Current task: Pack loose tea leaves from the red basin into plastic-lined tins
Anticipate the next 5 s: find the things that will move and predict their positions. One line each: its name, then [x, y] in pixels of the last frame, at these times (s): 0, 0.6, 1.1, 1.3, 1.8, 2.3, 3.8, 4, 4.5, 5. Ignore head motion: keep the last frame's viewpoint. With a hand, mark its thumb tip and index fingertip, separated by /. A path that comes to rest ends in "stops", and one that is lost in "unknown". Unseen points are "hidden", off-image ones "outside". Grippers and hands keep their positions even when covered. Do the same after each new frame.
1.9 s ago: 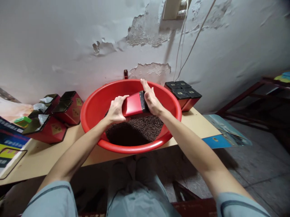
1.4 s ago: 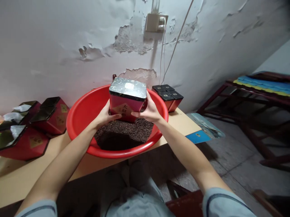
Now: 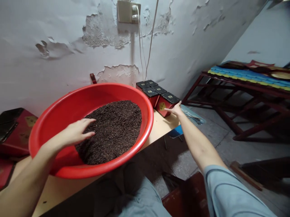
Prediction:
red rectangular tea tin: [16, 136] [16, 136] [3, 146] [12, 145] outside [90, 107] [102, 125] [103, 122] [102, 121] [102, 125]
black tin lid with gold underside: [5, 128] [5, 128] outside [7, 135] outside [96, 101] [106, 110] [117, 96] [125, 116] [130, 120]

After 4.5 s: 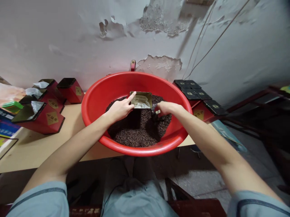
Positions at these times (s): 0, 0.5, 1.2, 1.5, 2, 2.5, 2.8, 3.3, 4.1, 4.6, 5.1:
red rectangular tea tin: [141, 108] [141, 112] [143, 116] [146, 119] [146, 119] [146, 119] [146, 119] [149, 117] [151, 115] [152, 116] [148, 116]
black tin lid with gold underside: [155, 110] [158, 115] stops
clear plastic liner bag: [141, 101] [144, 101] [150, 101] [148, 102] [149, 105] [142, 107] [141, 108] [148, 103] [149, 105] [150, 108] [146, 109]
left hand: [131, 108]/[130, 110] [128, 109]/[131, 109] [137, 107]/[134, 109] [139, 107]/[140, 98] [146, 99]/[138, 97] [132, 108]/[136, 101] [138, 104]/[137, 107] [137, 106]/[134, 108] [135, 108]/[143, 97] [137, 113]/[145, 99] [135, 119]/[136, 108]

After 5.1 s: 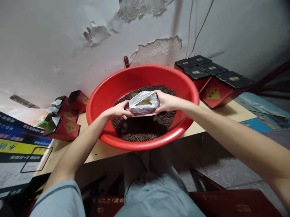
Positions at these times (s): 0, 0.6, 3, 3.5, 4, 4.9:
red rectangular tea tin: [144, 110] [145, 110] [129, 97] [131, 94] [131, 99] [127, 105]
clear plastic liner bag: [144, 102] [148, 100] [136, 93] [132, 92] [132, 97] [129, 101]
left hand: [134, 115]/[135, 104] [131, 99]/[135, 98] [129, 102]/[128, 88] [132, 105]/[123, 85] [128, 113]/[126, 95] [122, 117]/[123, 95]
right hand: [153, 114]/[149, 95] [160, 111]/[155, 96] unknown

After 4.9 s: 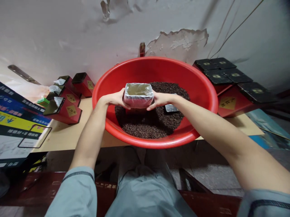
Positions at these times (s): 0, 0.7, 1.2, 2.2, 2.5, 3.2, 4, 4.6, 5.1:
handful of dark tea leaves: hidden hidden hidden hidden hidden [152, 71] [139, 82] hidden hidden
left hand: [129, 109]/[132, 86] [123, 110]/[131, 93] [126, 110]/[133, 91] [130, 107]/[133, 85] stops

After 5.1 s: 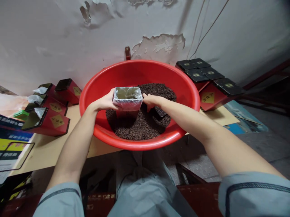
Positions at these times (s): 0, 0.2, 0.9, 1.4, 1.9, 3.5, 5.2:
black tin lid with gold underside: [159, 112] [159, 112] [159, 112] [159, 112] [159, 112] [158, 94] [159, 98]
handful of dark tea leaves: hidden hidden [147, 90] [123, 89] hidden hidden hidden
right hand: [149, 112]/[139, 102] [147, 110]/[137, 104] [147, 94]/[142, 91] [124, 94]/[117, 92] [149, 98]/[146, 93] [155, 99]/[155, 96] [144, 113]/[137, 106]

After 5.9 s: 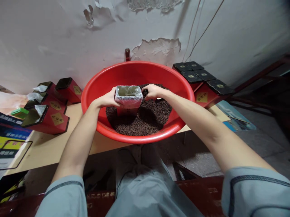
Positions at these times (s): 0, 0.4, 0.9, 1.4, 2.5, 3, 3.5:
handful of dark tea leaves: [145, 92] [129, 81] [124, 92] hidden hidden hidden hidden
right hand: [146, 99]/[141, 94] [132, 92]/[127, 86] [129, 97]/[120, 94] [124, 90]/[122, 93] unknown

